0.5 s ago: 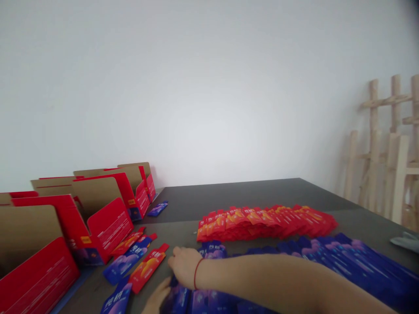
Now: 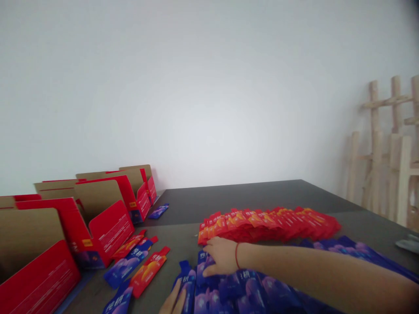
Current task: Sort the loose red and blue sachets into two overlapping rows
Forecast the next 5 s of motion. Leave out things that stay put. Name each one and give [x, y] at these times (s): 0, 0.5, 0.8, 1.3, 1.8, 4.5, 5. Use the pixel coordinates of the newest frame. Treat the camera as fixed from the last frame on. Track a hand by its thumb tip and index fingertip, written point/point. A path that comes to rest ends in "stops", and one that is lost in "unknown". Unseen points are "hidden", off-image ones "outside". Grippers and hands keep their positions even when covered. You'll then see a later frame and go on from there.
blue sachet: [183, 293] [187, 284] hidden hidden hidden hidden hidden
right hand: [204, 278]/[206, 254] [214, 313]/[208, 275] outside/[206, 287] outside/[203, 279] [197, 302]/[198, 270] [224, 291]/[227, 289] unknown

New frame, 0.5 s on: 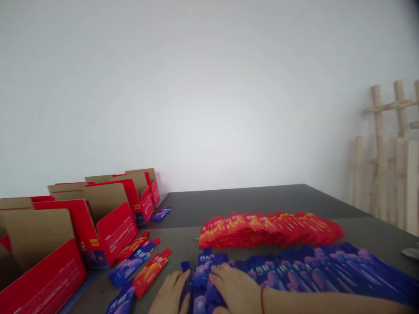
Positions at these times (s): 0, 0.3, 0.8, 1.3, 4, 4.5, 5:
blue sachet: [161, 214] [161, 214] [161, 214] [161, 214] [161, 214] [165, 211] [181, 219]
left hand: [185, 290]/[191, 272] [189, 287]/[197, 269] [195, 290]/[200, 267] [188, 287]/[195, 267] [168, 227]/[165, 222] [169, 219]/[165, 215] [175, 226]/[176, 229]
right hand: outside/[208, 278] outside/[206, 290] outside/[203, 282] [197, 304]/[199, 273] [224, 296]/[227, 294] unknown

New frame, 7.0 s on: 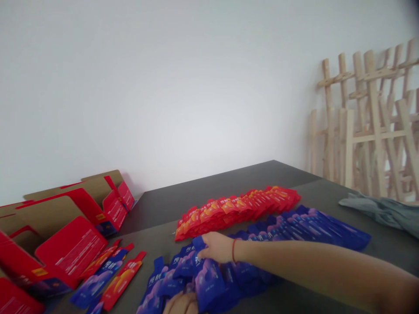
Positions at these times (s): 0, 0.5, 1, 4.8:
blue sachet: [209, 279] [206, 281] [192, 279] hidden
right hand: [200, 259]/[205, 257] [201, 257]/[196, 232] outside/[194, 277] [195, 311]/[187, 294]

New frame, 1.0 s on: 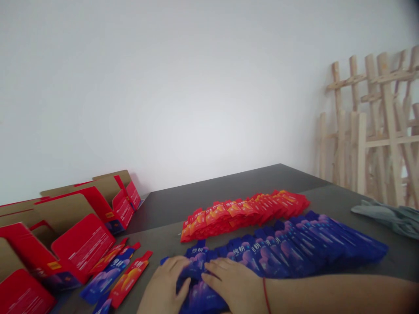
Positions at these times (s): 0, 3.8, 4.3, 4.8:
blue sachet: [103, 306] [103, 306] [149, 287] [193, 269]
right hand: outside/[201, 279] outside/[193, 296] outside/[192, 295] [208, 284]/[201, 253]

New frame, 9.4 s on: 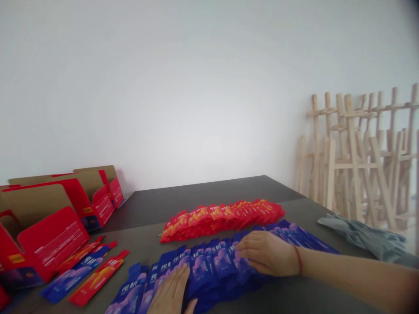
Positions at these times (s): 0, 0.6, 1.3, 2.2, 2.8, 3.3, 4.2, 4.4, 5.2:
blue sachet: [128, 296] [128, 296] [128, 296] [128, 296] [129, 300] [111, 313] hidden hidden [113, 306]
right hand: [249, 266]/[235, 259] [195, 312]/[186, 266] outside/[181, 287] outside/[172, 286] [175, 313]/[165, 285] [179, 282]/[179, 257] [172, 282]/[167, 265] outside/[156, 290] [185, 280]/[180, 266]

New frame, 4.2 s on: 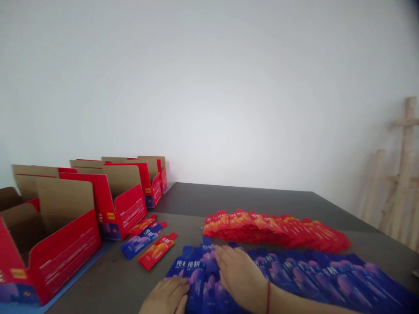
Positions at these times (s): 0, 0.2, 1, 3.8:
right hand: [217, 275]/[212, 257] [205, 303]/[202, 276] [230, 278]/[225, 262] [245, 212]/[246, 207]

